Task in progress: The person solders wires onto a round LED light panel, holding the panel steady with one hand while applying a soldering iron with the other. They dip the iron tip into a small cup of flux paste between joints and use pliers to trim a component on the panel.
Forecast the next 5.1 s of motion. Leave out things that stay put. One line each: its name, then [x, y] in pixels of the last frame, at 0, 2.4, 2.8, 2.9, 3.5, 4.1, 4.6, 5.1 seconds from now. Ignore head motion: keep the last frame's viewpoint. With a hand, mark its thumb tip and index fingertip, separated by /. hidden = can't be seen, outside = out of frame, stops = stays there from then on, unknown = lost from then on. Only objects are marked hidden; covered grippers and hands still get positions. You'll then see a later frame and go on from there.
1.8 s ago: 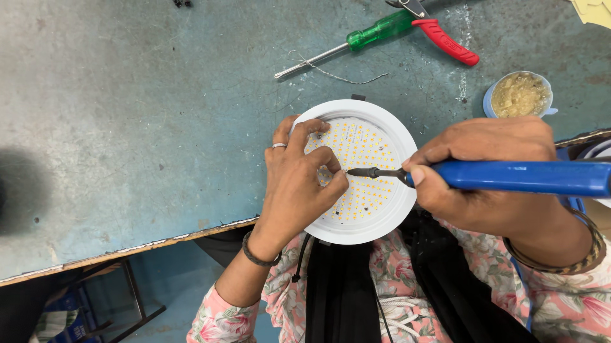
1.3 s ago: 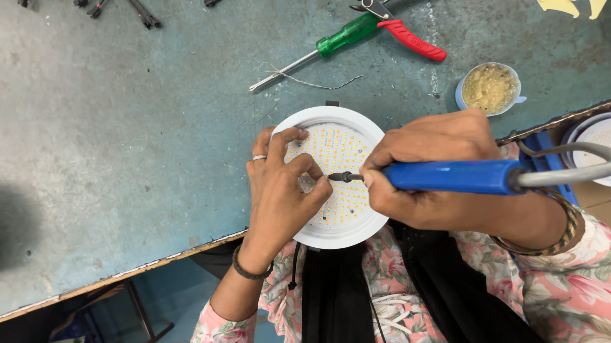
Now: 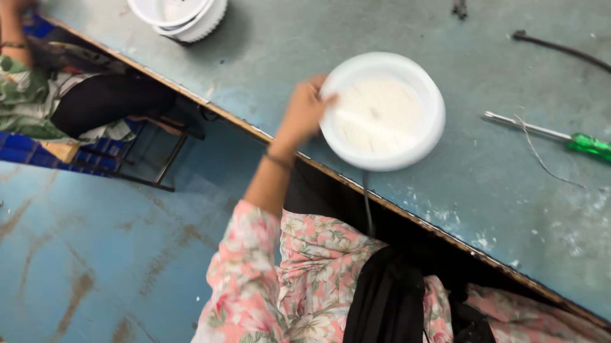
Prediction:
round white LED panel: hidden outside outside [584, 168] [437, 199] [449, 212] [439, 226] [441, 227]

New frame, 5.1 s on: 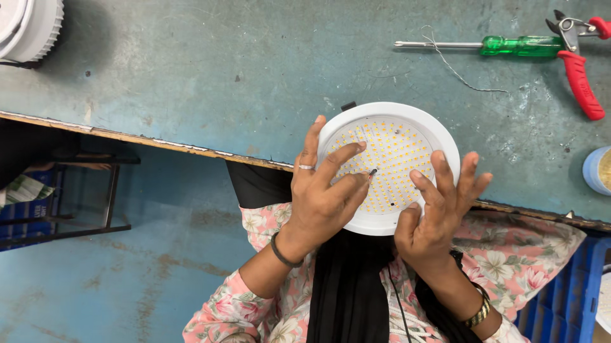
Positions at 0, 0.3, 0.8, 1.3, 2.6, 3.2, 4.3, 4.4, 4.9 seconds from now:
round white LED panel: [387, 169] [371, 156] [368, 140] [368, 139] [382, 127] [379, 139] [397, 140] stops
red-handled cutting pliers: [579, 52] [579, 52] [579, 52] [579, 52] [579, 52] [579, 52] [485, 147] [477, 147] [460, 141]
left hand: [365, 181]/[360, 179] [361, 154]/[357, 151] [348, 144]/[347, 140] [348, 137]/[349, 135] [364, 151]/[365, 140] [383, 189]/[373, 140] [421, 217]/[395, 132] stops
right hand: [416, 202]/[414, 171] [426, 163]/[431, 113] [416, 147]/[435, 99] [418, 149]/[426, 103] [427, 156]/[426, 112] [543, 114]/outside [507, 158]/[477, 156] [498, 155]/[474, 164] [464, 150]/[478, 170]

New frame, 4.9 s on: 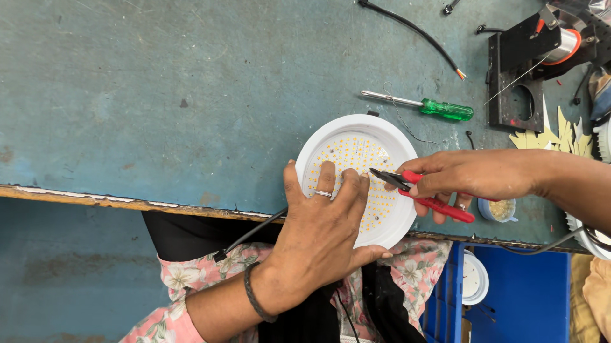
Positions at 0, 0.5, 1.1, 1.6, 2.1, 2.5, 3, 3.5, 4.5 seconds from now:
red-handled cutting pliers: [416, 189] [415, 188] [416, 188] [416, 188] [448, 155] [433, 178] [419, 192] stops
right hand: [410, 192]/[414, 206] [401, 194]/[405, 206] [404, 197]/[389, 196] [403, 199]/[385, 194] [436, 156]/[423, 155] [439, 187]/[424, 185] [417, 199]/[401, 199] [408, 197]/[400, 211] [408, 197]/[405, 213]

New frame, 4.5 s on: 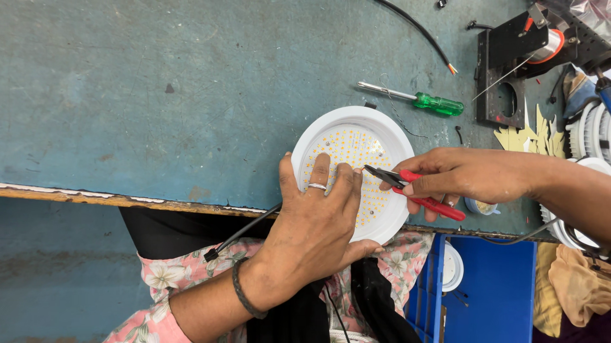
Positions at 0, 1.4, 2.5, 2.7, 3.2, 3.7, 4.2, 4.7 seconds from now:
round white LED panel: [352, 175] [353, 177] [347, 178] [339, 154] [340, 172] [346, 188] stops
red-handled cutting pliers: [409, 186] [407, 177] [431, 92] [435, 116] [393, 62] [412, 79] stops
left hand: [376, 247]/[351, 172] [375, 249]/[350, 173] [328, 228]/[352, 200] [310, 226]/[317, 181] [295, 247]/[322, 220] [347, 238]/[341, 197] [329, 192]/[329, 187] [324, 191]/[327, 187]
right hand: [401, 191]/[397, 206] [407, 193]/[396, 192] [425, 112]/[413, 73] [420, 133]/[425, 83] [385, 74]/[396, 59] [393, 197]/[435, 160] [380, 212]/[391, 173] [382, 217]/[390, 211]

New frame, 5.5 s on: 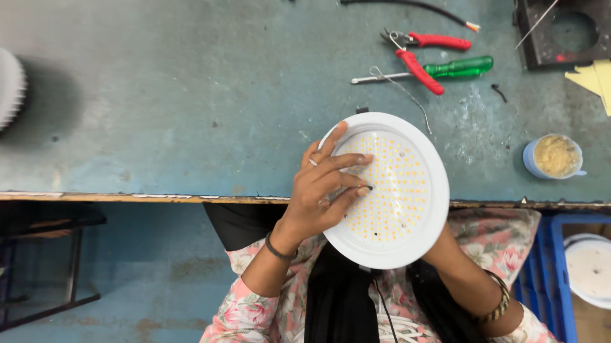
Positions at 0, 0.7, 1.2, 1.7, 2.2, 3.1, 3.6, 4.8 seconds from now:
round white LED panel: [380, 191] [405, 202] [395, 173] [384, 177] [382, 177] [376, 183] [372, 185] [364, 164]
left hand: [363, 189]/[358, 188] [385, 201]/[383, 196] [386, 175]/[387, 174] [362, 183]/[366, 181] [358, 177]/[357, 175] [350, 191]/[361, 185] [348, 189]/[354, 185] [347, 181]/[359, 175]
right hand: [393, 219]/[396, 186] [419, 228]/[421, 198] [440, 195]/[466, 148] [426, 177]/[438, 125] [433, 181]/[435, 135] [422, 177]/[424, 132] [421, 174]/[419, 130] [413, 142]/[394, 108]

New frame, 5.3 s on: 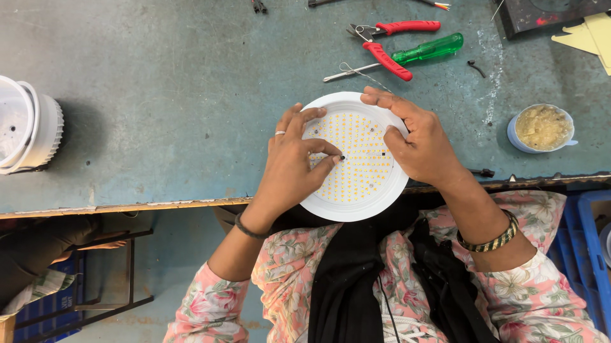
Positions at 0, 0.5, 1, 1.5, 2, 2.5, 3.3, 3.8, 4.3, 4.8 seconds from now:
round white LED panel: [348, 157] [348, 159] [349, 158] [348, 158] [349, 159] [350, 157] [352, 157] [371, 167] [386, 162] [390, 156]
small blue cup of flux paste: [540, 129] [540, 129] [540, 129] [540, 129] [540, 129] [540, 129] [540, 129] [540, 129] [536, 145] [406, 166]
left hand: [333, 164]/[336, 158] [333, 166]/[336, 160] [336, 166]/[338, 163] [331, 166]/[338, 163] [332, 168]/[338, 163] [333, 166]/[340, 163] [338, 168]/[342, 164] [361, 173]/[363, 167] [370, 169]/[372, 164] [375, 166]/[375, 164]
right hand: [393, 130]/[368, 100] [392, 133]/[366, 103] [394, 135]/[367, 108] [394, 135]/[369, 111] [393, 135]/[369, 111] [394, 134]/[370, 110] [419, 137]/[418, 109] [522, 158]/outside [504, 176]/outside [408, 193]/[444, 127]

